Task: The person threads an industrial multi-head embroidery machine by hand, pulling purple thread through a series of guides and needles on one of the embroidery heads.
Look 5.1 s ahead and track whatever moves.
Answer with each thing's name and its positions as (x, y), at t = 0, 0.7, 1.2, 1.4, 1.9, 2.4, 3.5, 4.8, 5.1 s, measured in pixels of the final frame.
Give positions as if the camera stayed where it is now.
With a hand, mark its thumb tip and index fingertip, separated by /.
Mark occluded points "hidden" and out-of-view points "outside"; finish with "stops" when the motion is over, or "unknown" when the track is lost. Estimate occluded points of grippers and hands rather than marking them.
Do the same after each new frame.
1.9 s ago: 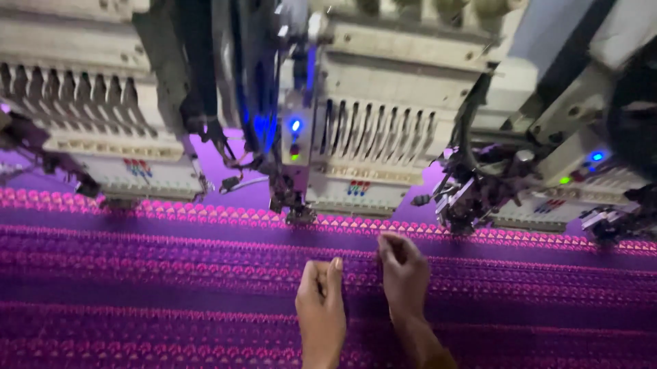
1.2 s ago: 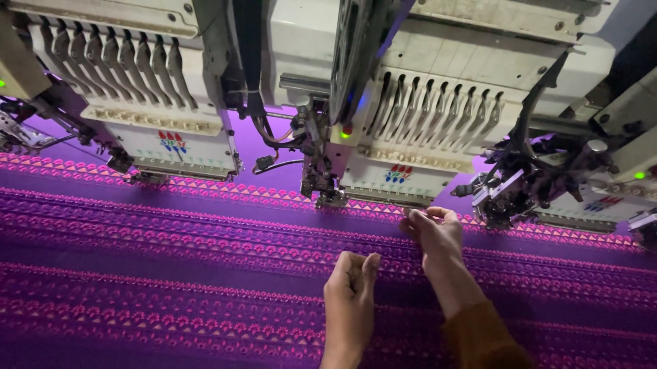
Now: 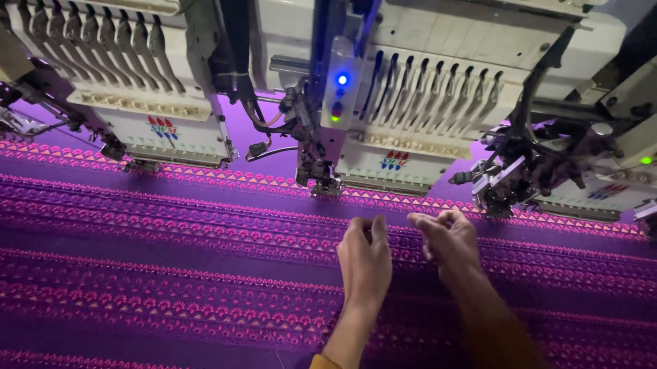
left hand: (382, 217)/(386, 226) (338, 292)/(348, 311) (281, 290)/(284, 313) (250, 274)/(259, 300) (196, 237)/(209, 278) (189, 239)/(205, 275) (266, 252)/(291, 250) (198, 262)/(208, 280) (105, 232)/(106, 240)
right hand: (415, 218)/(435, 221) (362, 286)/(359, 296) (318, 339)/(321, 301) (305, 321)/(316, 267) (255, 284)/(235, 275) (303, 210)/(313, 203) (285, 298)/(278, 308) (238, 264)/(235, 277) (178, 240)/(180, 220)

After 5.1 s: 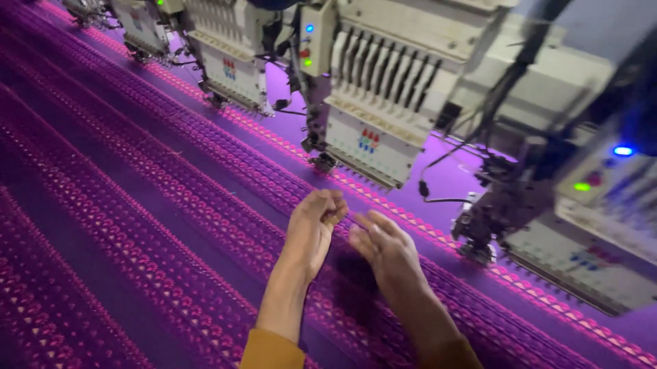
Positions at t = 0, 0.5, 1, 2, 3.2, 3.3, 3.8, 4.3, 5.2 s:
thin embroidery thread: hidden hidden hidden (396, 193) (352, 190) (356, 202) (370, 191) (377, 187) hidden
left hand: (332, 202)/(332, 208) (345, 201)/(360, 221) (335, 214)/(345, 226) (326, 230)/(339, 230) (351, 204)/(371, 206) (351, 202)/(369, 209) (341, 208)/(354, 235) (356, 205)/(379, 210) (373, 216)/(381, 239)
right hand: (369, 232)/(368, 218) (391, 201)/(395, 189) (384, 205)/(375, 209) (396, 197)/(399, 194) (385, 211)/(365, 207) (390, 190)/(374, 191) (386, 189)/(376, 187) (396, 168)/(380, 165) (427, 228)/(413, 220)

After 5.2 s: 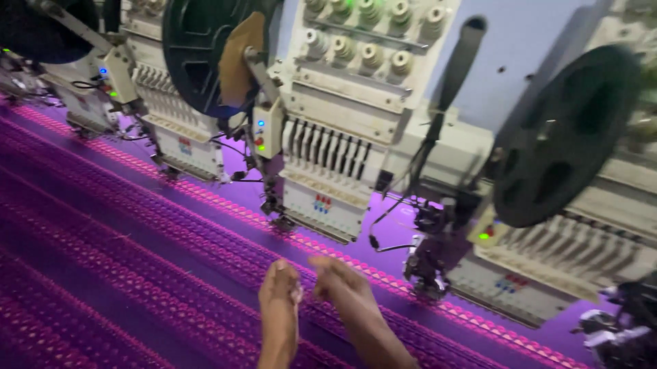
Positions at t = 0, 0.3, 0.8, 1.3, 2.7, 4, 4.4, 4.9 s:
left hand: (281, 265)/(289, 283) (362, 291)/(377, 305) (605, 317)/(588, 294) (617, 325)/(592, 295) outside outside/(533, 356) (536, 354)/(522, 357) (526, 360)/(511, 349)
right hand: (318, 270)/(311, 263) (509, 298)/(516, 289) (645, 314)/(655, 310) outside outside outside outside outside

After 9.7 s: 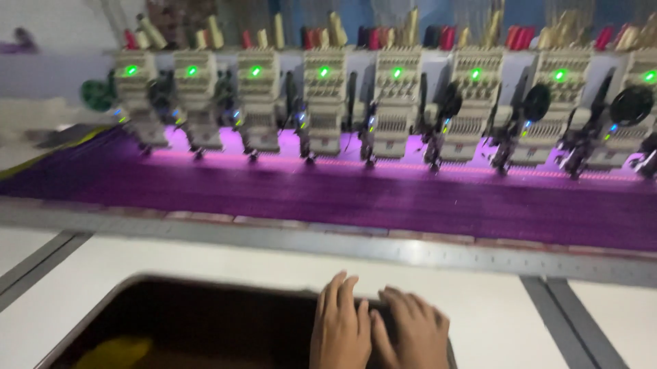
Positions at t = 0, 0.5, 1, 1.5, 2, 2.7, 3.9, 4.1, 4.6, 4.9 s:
left hand: (364, 301)/(357, 278) (360, 198)/(356, 189) (367, 172)/(365, 173) (368, 158)/(369, 159) (368, 158)/(367, 158) (373, 158)/(374, 160) (379, 159)/(380, 159) (380, 159)/(380, 160) (384, 159)/(384, 159) (379, 153)/(379, 159)
right hand: (376, 317)/(381, 291) (366, 209)/(368, 199) (370, 177)/(369, 178) (381, 159)/(379, 160) (381, 158)/(380, 158) (382, 160)/(381, 164) (389, 163)/(391, 164) (386, 162)/(390, 167) (384, 161)/(385, 164) (383, 158)/(382, 160)

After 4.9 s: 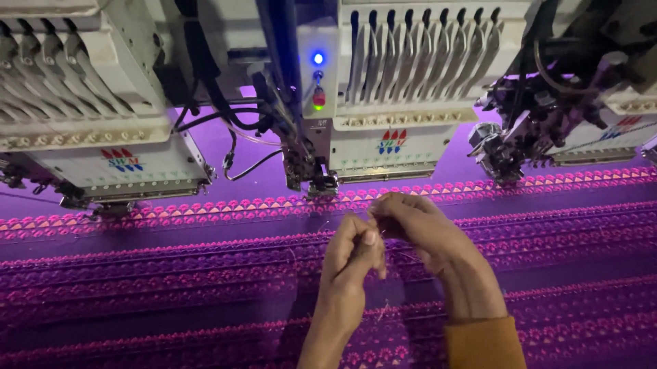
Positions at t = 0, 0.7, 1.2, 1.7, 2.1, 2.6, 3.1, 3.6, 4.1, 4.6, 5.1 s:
thin embroidery thread: (373, 223) (351, 199) (340, 239) (345, 235) (386, 252) hidden hidden hidden hidden hidden hidden
left hand: (371, 231)/(372, 251) (352, 221)/(352, 239) (344, 226)/(342, 245) (329, 214)/(330, 247) (352, 218)/(367, 243) (322, 226)/(315, 233) (298, 282)/(284, 271) (279, 247)/(281, 252) (255, 279)/(260, 279) (256, 266)/(262, 269) (241, 216)/(243, 213)
right hand: (372, 205)/(370, 218) (356, 178)/(351, 185) (349, 248)/(322, 260) (361, 239)/(349, 252) (410, 257)/(392, 264) (401, 233)/(403, 243) (324, 275)/(309, 255) (333, 276)/(313, 261) (331, 278)/(313, 267) (340, 255)/(333, 252) (299, 189)/(314, 199)

